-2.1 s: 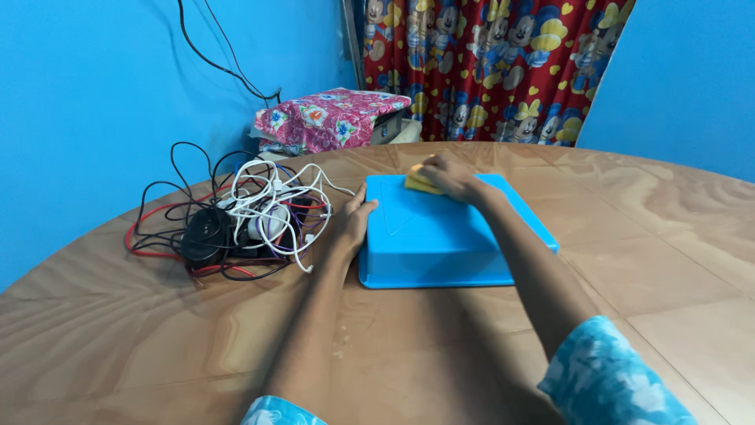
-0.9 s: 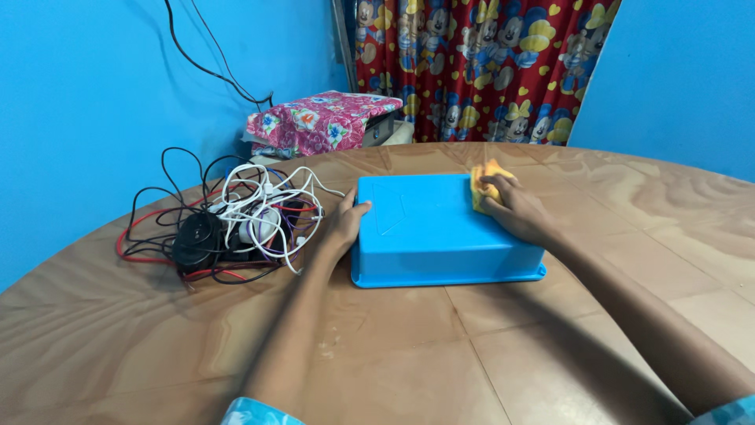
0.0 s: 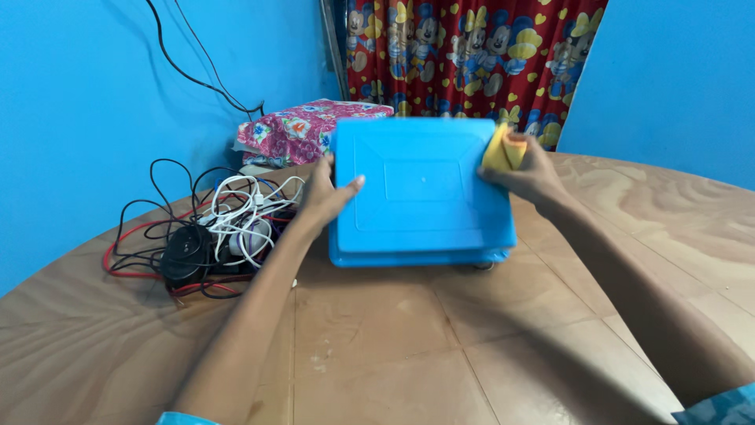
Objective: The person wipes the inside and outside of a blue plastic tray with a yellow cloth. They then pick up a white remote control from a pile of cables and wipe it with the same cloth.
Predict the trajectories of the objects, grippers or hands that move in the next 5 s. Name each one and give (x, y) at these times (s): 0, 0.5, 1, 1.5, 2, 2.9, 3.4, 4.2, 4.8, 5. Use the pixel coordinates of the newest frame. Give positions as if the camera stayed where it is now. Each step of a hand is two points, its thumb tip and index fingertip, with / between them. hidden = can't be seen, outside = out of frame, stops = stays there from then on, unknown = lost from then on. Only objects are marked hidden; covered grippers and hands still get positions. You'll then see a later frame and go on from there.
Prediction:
blue plastic tray: (421, 191) (420, 159) (425, 168) (420, 218) (418, 226) stops
yellow cloth: (504, 150) (533, 143) (527, 179) (534, 216) (473, 167) (404, 205) (367, 236) (442, 222) (370, 228) (371, 226)
left hand: (360, 180)/(344, 160) (341, 154)/(335, 154) (319, 146)/(351, 171) (343, 219)/(347, 209) (340, 226)/(346, 210) (340, 217)/(343, 199) stops
right hand: (482, 172)/(509, 140) (516, 163)/(533, 129) (535, 146)/(519, 160) (521, 211)/(521, 202) (477, 189)/(477, 159) (409, 220)/(393, 205) (364, 243)/(354, 238) (460, 217)/(444, 213) (367, 240)/(360, 225) (372, 235)/(362, 221)

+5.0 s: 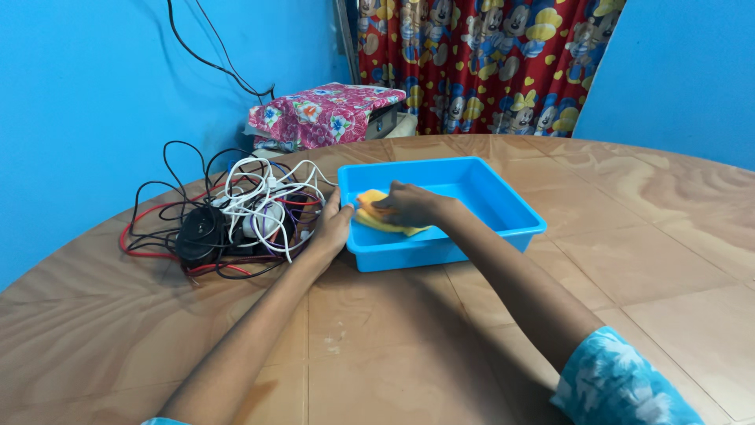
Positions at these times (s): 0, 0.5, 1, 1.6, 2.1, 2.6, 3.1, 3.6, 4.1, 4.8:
yellow cloth: (385, 213) (461, 206) (419, 220) stops
white remote control: (264, 220) (264, 220) (264, 220) (264, 220) (264, 220) (264, 220) (261, 219) (259, 217) (258, 206) (277, 210)
left hand: (353, 205)/(357, 184) (354, 204)/(354, 183) (361, 191)/(346, 166) (299, 213)/(299, 189) (281, 237)/(271, 202) (277, 234)/(265, 195) (258, 216)/(249, 191) (256, 223)/(247, 198) (233, 218)/(235, 197) (211, 227)/(206, 217)
right hand: (385, 222)/(374, 208) (461, 216)/(448, 199) (410, 221)/(416, 212) (345, 205)/(338, 196) (308, 226)/(295, 222) (308, 231)/(298, 226) (270, 235)/(278, 217) (257, 233)/(277, 204) (259, 237)/(283, 202) (285, 237)/(294, 204)

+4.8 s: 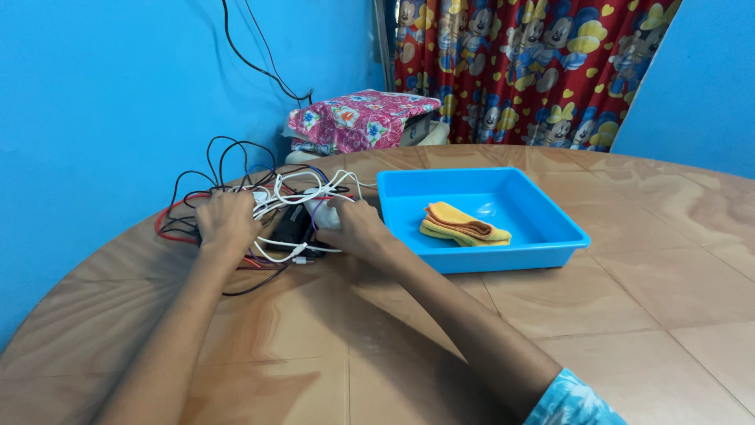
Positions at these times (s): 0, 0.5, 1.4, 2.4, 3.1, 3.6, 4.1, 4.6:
white remote control: (322, 209) (338, 199) (387, 166) (380, 188) (375, 188) stops
black remote with open battery compartment: (316, 236) (316, 236) (316, 236) (316, 236) (316, 236) (316, 236) (334, 209) (334, 208)
left hand: (253, 223)/(248, 213) (304, 226)/(293, 189) (368, 255)/(347, 223) (341, 220)/(345, 218) (254, 169)/(258, 169) (301, 197)/(277, 188) (346, 228)/(334, 235) (343, 227)/(312, 209)
right hand: (322, 237)/(332, 206) (340, 203)/(342, 179) (407, 157)/(411, 147) (388, 191)/(387, 174) stops

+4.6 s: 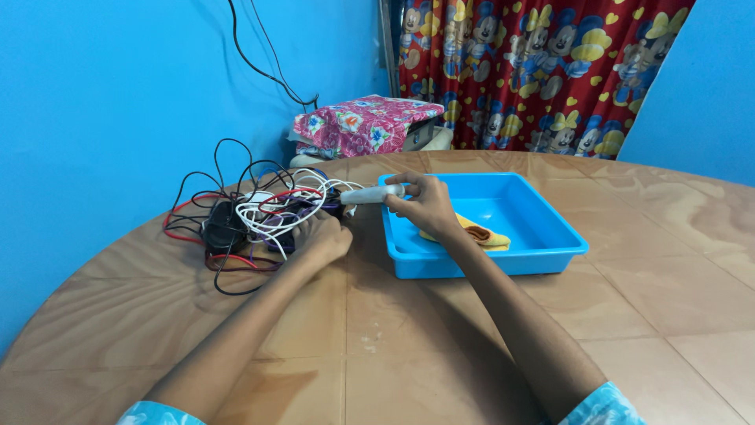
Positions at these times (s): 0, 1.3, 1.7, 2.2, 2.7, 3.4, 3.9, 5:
yellow cloth: (473, 234) (473, 234) (473, 234) (473, 234) (473, 234) (473, 234) (473, 234) (460, 133)
white remote control: (373, 195) (374, 194) (373, 196) (373, 194) (373, 193) (370, 170) (383, 155) (401, 151)
black remote control: hidden hidden (333, 239) (336, 257) stops
black remote with open battery compartment: (334, 210) (337, 221) (353, 245) (365, 254) (377, 265) stops
left hand: (343, 229)/(313, 211) (350, 243)/(300, 215) (366, 260)/(311, 226) (368, 245)/(327, 230) (324, 225)/(315, 221) (357, 154)/(354, 180) (364, 148)/(387, 150) (377, 135)/(414, 142)
right hand: (388, 197)/(387, 180) (389, 197)/(388, 180) (388, 197)/(387, 180) (387, 196)/(387, 179) (387, 194)/(390, 178) (378, 181)/(386, 160) (397, 185)/(402, 158) (447, 162)/(444, 125)

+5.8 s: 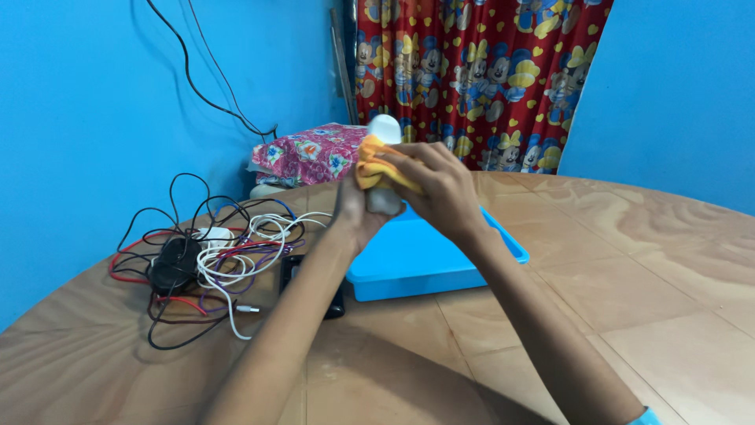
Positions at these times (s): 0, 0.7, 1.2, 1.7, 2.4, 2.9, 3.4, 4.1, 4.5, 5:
yellow cloth: (382, 166) (400, 137) (349, 184) (421, 128) (363, 175) (370, 173) (446, 125) (356, 191) (386, 158) (435, 128)
white remote control: (383, 164) (397, 177) (341, 147) (417, 176) (353, 146) (362, 145) (422, 181) (345, 146) (385, 161) (421, 181)
left hand: (365, 158)/(394, 157) (382, 151)/(410, 172) (317, 136)/(354, 135) (397, 156)/(426, 170) (329, 144)/(360, 144) (336, 145)/(370, 150) (402, 163)/(425, 171) (317, 138)/(355, 143) (362, 152)/(390, 156) (402, 165)/(425, 170)
right hand: (389, 179)/(382, 152) (410, 165)/(407, 124) (367, 211)/(341, 174) (429, 154)/(425, 115) (381, 206)/(368, 167) (382, 200)/(364, 162) (451, 152)/(450, 113) (383, 219)/(351, 187) (403, 189)/(387, 150) (444, 164)/(438, 119)

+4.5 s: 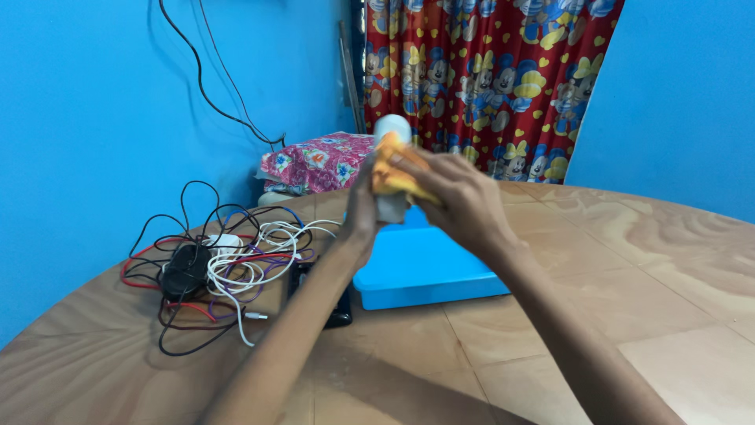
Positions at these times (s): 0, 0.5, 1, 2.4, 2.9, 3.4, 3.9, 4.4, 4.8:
yellow cloth: (398, 169) (444, 140) (366, 202) (399, 172) (358, 213) (458, 136) (399, 179) (371, 216) (441, 152)
white remote control: (392, 169) (427, 190) (356, 155) (381, 166) (348, 159) (430, 189) (385, 169) (355, 162) (404, 184)
left hand: (369, 161)/(396, 165) (408, 174)/(431, 178) (331, 147)/(373, 156) (361, 153)/(392, 165) (323, 149)/(363, 156) (413, 172)/(434, 178) (365, 156)/(390, 156) (334, 148)/(363, 152) (393, 168)/(414, 179)
right hand: (409, 198)/(394, 159) (450, 173)/(445, 129) (389, 229)/(355, 199) (415, 205)/(395, 166) (379, 236)/(347, 205) (458, 164)/(460, 124) (412, 205)/(395, 170) (393, 236)/(362, 212) (446, 178)/(447, 143)

